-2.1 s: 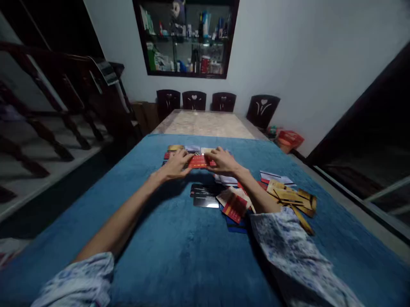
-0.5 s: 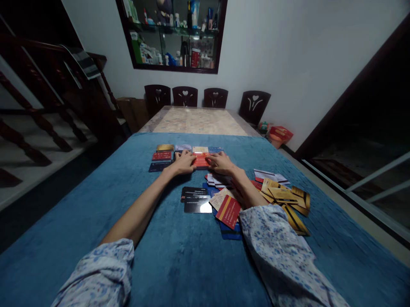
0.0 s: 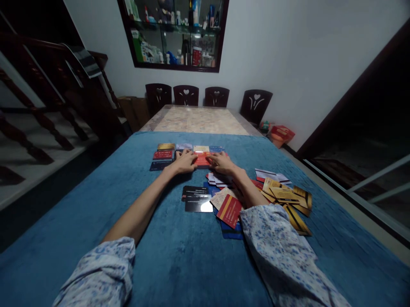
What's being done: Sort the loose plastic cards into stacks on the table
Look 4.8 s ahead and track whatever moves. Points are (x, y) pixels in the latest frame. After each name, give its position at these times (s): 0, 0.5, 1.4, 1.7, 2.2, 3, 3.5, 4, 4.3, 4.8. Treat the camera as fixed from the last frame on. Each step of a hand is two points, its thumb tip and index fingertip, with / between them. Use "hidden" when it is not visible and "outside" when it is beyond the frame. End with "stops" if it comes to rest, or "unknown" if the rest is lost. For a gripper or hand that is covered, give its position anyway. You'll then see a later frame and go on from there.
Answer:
black cards with white lettering: (199, 201) (199, 201) (199, 201) (197, 198) (190, 194) (185, 195) (183, 188) stops
left hand: (195, 166)/(197, 163) (195, 165)/(198, 159) (197, 192)/(199, 184) (193, 194)/(196, 186) (185, 188)/(190, 188) (179, 201)/(182, 196) (175, 191)/(178, 192) (171, 189)/(179, 181) (173, 190)/(180, 178) (175, 194)/(181, 178)
right hand: (210, 166)/(205, 159) (209, 166)/(206, 157) (204, 163)/(200, 161) (204, 169)/(199, 166) (194, 202)/(193, 190) (192, 201)/(193, 191) (192, 186)/(190, 187) (196, 187)/(185, 178) (195, 189)/(184, 177) (193, 192)/(187, 177)

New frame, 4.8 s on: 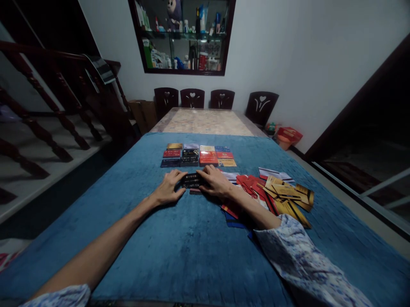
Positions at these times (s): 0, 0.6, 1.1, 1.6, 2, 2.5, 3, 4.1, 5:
black cards with white lettering: (191, 181) (192, 181) (193, 179) (190, 166) (190, 158) stops
left hand: (183, 188)/(189, 174) (185, 188)/(190, 176) (184, 184)/(189, 173) (182, 172)/(186, 162) (183, 164)/(186, 155) (184, 164)/(186, 156) (183, 164)/(187, 157) (184, 165)/(187, 156) (186, 163)/(190, 154)
right hand: (199, 187)/(194, 173) (199, 187)/(196, 174) (200, 186)/(198, 173) (197, 173)/(197, 162) (198, 165)/(197, 157) (196, 164)/(195, 157) (197, 164)/(195, 160) (197, 164)/(194, 159) (211, 164)/(206, 161)

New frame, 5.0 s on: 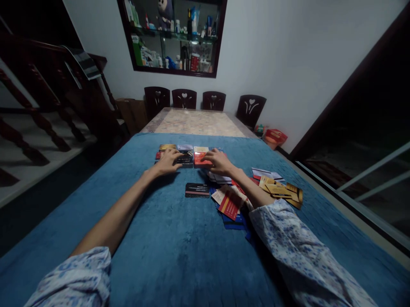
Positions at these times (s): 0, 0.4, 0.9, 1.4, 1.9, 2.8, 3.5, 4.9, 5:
left hand: (180, 165)/(184, 156) (190, 168)/(195, 161) (213, 179)/(218, 176) (218, 181)/(220, 181) (212, 183)/(209, 181) (205, 172)/(209, 175) (206, 173)/(215, 166) (208, 178)/(214, 167) (208, 178)/(214, 168)
right hand: (206, 166)/(200, 162) (214, 171)/(210, 167) (228, 175)/(223, 172) (225, 178)/(221, 176) (221, 182)/(218, 178) (224, 174)/(217, 171) (226, 173)/(218, 164) (224, 178)/(218, 166) (223, 178)/(217, 167)

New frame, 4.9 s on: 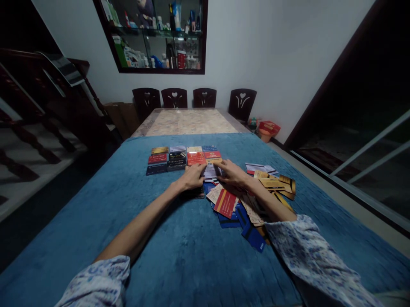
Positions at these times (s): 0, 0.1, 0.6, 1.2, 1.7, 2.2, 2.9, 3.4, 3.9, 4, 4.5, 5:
pale lavender cards: (211, 171) (210, 171) (208, 172) (199, 160) (186, 149) (178, 145) (177, 145) (176, 147) (176, 147) (176, 146) (180, 147) (180, 147)
left hand: (202, 178)/(208, 167) (202, 178)/(208, 168) (202, 177)/(206, 168) (192, 168)/(196, 163) (181, 159)/(183, 153) (173, 153)/(174, 150) (171, 153)/(173, 152) (170, 154)/(172, 153) (169, 151)/(173, 150) (170, 150)/(174, 148) (179, 151)/(184, 150) (197, 165)/(201, 166)
right hand: (218, 177)/(211, 165) (218, 177)/(211, 166) (216, 178)/(211, 166) (208, 168)/(205, 160) (194, 158)/(193, 152) (186, 152)/(185, 149) (183, 152)/(184, 150) (183, 153)/(183, 151) (185, 151)/(183, 149) (186, 149)/(183, 148) (194, 149)/(190, 151) (208, 158)/(207, 160)

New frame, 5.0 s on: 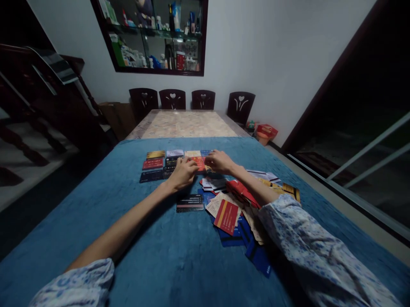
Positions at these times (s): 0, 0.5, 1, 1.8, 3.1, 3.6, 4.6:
left hand: (195, 172)/(200, 173) (210, 186)/(216, 183) (211, 191)/(217, 188) (208, 191)/(209, 187) (200, 181)/(207, 176) (205, 188)/(208, 176) (205, 190)/(207, 177)
right hand: (207, 164)/(206, 166) (223, 178)/(220, 179) (221, 184)/(217, 184) (219, 189)/(213, 184) (218, 179)/(211, 173) (216, 185)/(209, 173) (218, 187)/(212, 175)

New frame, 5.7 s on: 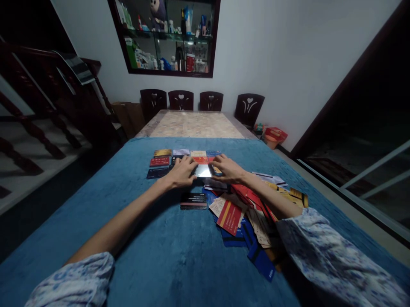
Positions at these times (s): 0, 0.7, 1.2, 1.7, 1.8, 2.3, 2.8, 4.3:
shiny silver-blue cards: (204, 171) (187, 156) (182, 152) (181, 150) (181, 150) (181, 152) (180, 152) hidden
left hand: (195, 177)/(198, 169) (181, 163)/(184, 157) (175, 157)/(177, 154) (175, 155)/(176, 154) (176, 155)/(176, 154) (175, 156)/(175, 156) (174, 157)/(175, 157) (190, 158)/(194, 158)
right hand: (212, 177)/(209, 170) (196, 162)/(194, 157) (189, 157)/(188, 152) (187, 154)/(187, 152) (187, 154)/(187, 152) (188, 155)/(186, 153) (187, 155)/(186, 154) (212, 159)/(207, 159)

